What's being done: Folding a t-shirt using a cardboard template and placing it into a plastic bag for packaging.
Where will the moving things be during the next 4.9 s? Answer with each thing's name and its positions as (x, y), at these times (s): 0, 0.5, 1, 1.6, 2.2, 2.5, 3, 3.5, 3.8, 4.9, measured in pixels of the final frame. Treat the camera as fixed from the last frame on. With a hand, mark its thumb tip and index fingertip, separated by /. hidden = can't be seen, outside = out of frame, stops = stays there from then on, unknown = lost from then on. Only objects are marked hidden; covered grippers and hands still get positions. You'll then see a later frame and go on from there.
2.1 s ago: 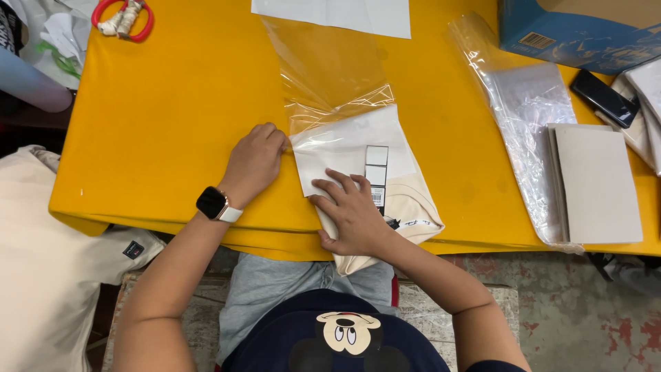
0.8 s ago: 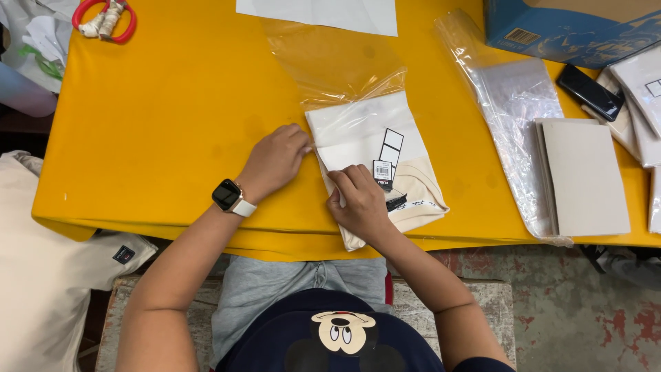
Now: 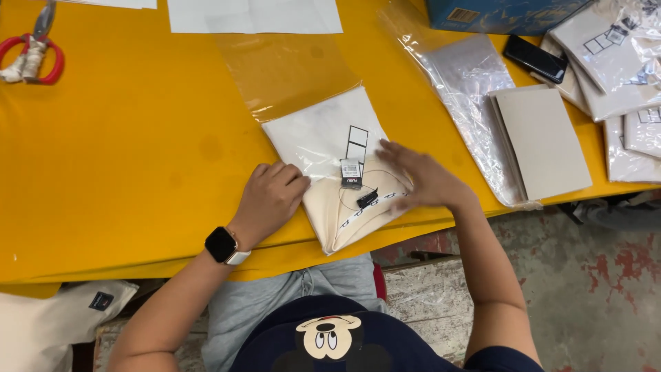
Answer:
folded white and cream t-shirt: (336, 165) (322, 134) (314, 119) (313, 125) (311, 125) (307, 128) (308, 136) (303, 142) (304, 141) (311, 163)
clear plastic bag: (302, 103) (310, 104) (307, 102) (303, 105) (303, 111) (300, 115) (304, 130) (303, 140) (304, 142) (310, 161)
left hand: (307, 184)/(306, 185) (298, 188)/(300, 185) (332, 190)/(345, 171) (347, 193)/(359, 178) (342, 202)/(357, 186) (342, 211)/(355, 197) (302, 219)/(301, 194) (269, 223)/(271, 220) (284, 231)/(295, 219) (343, 269)/(360, 240)
right hand: (385, 207)/(379, 154) (370, 195)/(390, 145) (343, 213)/(339, 194) (330, 188)/(325, 151) (353, 190)/(371, 171) (373, 177)/(374, 160) (382, 183)/(378, 165) (369, 196)/(378, 180) (371, 191)/(387, 190) (351, 212)/(337, 200)

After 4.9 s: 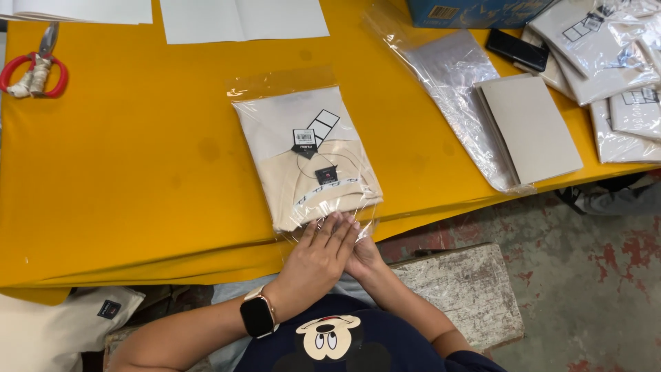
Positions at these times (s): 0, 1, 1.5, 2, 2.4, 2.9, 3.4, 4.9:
folded white and cream t-shirt: (306, 157) (293, 135) (289, 190) (294, 193) (298, 184) (300, 183) (282, 161) (270, 116)
clear plastic bag: (305, 155) (311, 147) (302, 173) (304, 176) (310, 168) (311, 167) (301, 151) (294, 123)
left hand: (341, 255)/(357, 225) (228, 133)/(213, 108) (283, 156)/(290, 134) (276, 106)/(287, 100) (296, 129)/(309, 112) (289, 130)/(288, 116) (273, 113)/(271, 100) (389, 186)/(381, 184)
right hand: (349, 204)/(335, 193) (411, 186)/(417, 168) (347, 152)/(343, 125) (372, 144)/(371, 122) (400, 167)/(399, 172) (393, 158)/(390, 155) (395, 158)/(395, 166) (362, 184)/(356, 177)

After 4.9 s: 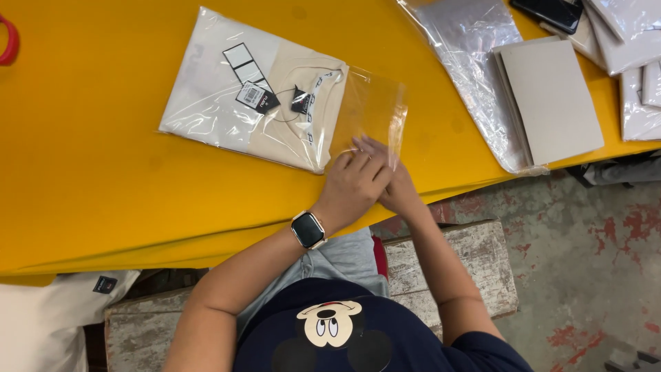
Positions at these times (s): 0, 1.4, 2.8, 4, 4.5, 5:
folded white and cream t-shirt: (258, 91) (258, 84) (282, 72) (246, 88) (256, 94) (276, 139)
clear plastic bag: (285, 98) (266, 86) (243, 68) (260, 95) (278, 97) (280, 132)
left hand: (391, 173)/(383, 170) (149, 86)/(151, 85) (269, 124)/(267, 99) (370, 209)/(383, 190) (189, 119)/(155, 90) (282, 60)/(262, 68)
right hand: (362, 167)/(355, 159) (341, 146)/(349, 141) (354, 150)/(369, 122) (389, 132)/(315, 133) (394, 135)/(403, 111) (353, 144)/(363, 125)

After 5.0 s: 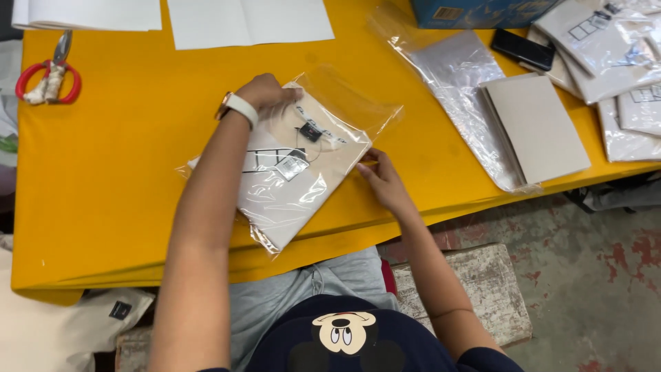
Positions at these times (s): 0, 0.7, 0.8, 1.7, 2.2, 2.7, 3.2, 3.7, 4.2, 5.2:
folded white and cream t-shirt: (289, 165) (284, 40) (285, 16) (280, 90) (282, 109) (282, 109) (282, 109) (282, 109) (282, 109) (280, 97)
clear plastic bag: (294, 157) (284, 42) (285, 18) (289, 118) (283, 133) (284, 141) (284, 144) (288, 141) (288, 145) (288, 131)
left hand: (297, 96)/(280, 104) outside outside/(181, 4) (262, 144)/(258, 110) (270, 171)/(265, 133) (270, 174)/(267, 139) (268, 175)/(267, 139) (267, 174)/(268, 140) (269, 174)/(270, 140) (242, 152)/(239, 118)
right hand: (360, 166)/(368, 150) outside/(394, 0) outside/(397, 4) (264, 228)/(262, 224) (270, 216)/(263, 214) (261, 233)/(263, 235) (271, 226)/(267, 224) (314, 245)/(312, 243) (258, 227)/(259, 229) (357, 157)/(345, 135)

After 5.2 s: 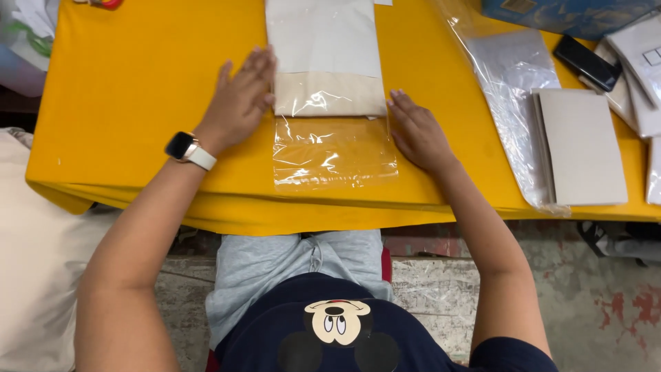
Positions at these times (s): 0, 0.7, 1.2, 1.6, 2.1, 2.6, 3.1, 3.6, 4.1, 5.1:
folded white and cream t-shirt: (325, 54) (319, 103) (313, 101) (313, 100) (312, 98) (312, 96) (310, 98) (314, 106) stops
clear plastic bag: (328, 88) (324, 136) (315, 105) (314, 102) stops
left hand: (277, 99)/(281, 62) (276, 216)/(302, 180) (262, 137)/(264, 143) (253, 130)/(256, 135) (251, 124)/(252, 127) (258, 123)/(251, 118) (320, 116)/(308, 76) (324, 124)/(310, 55) (324, 123)/(310, 58) (318, 126)/(309, 55)
right hand: (392, 133)/(386, 106) (385, 199)/(374, 183) (389, 124)/(375, 131) (379, 118)/(372, 129) (383, 114)/(374, 126) (371, 111)/(369, 125) (370, 115)/(376, 124) (324, 76)/(311, 43) (324, 80)/(311, 49) (319, 81)/(312, 51)

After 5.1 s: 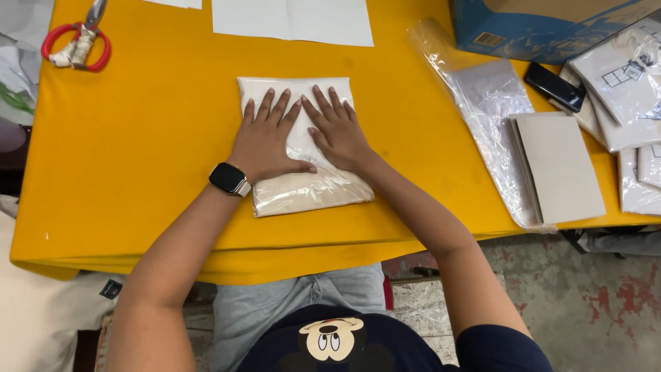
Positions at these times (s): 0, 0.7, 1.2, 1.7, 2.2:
left hand: (315, 172)/(300, 102) (290, 108)/(269, 75) (303, 192)/(276, 139) (295, 188)/(272, 134) (306, 126)/(292, 96)
right hand: (311, 126)/(302, 98) (330, 101)/(328, 77) (356, 151)/(367, 161) (353, 159)/(362, 132) (307, 124)/(315, 97)

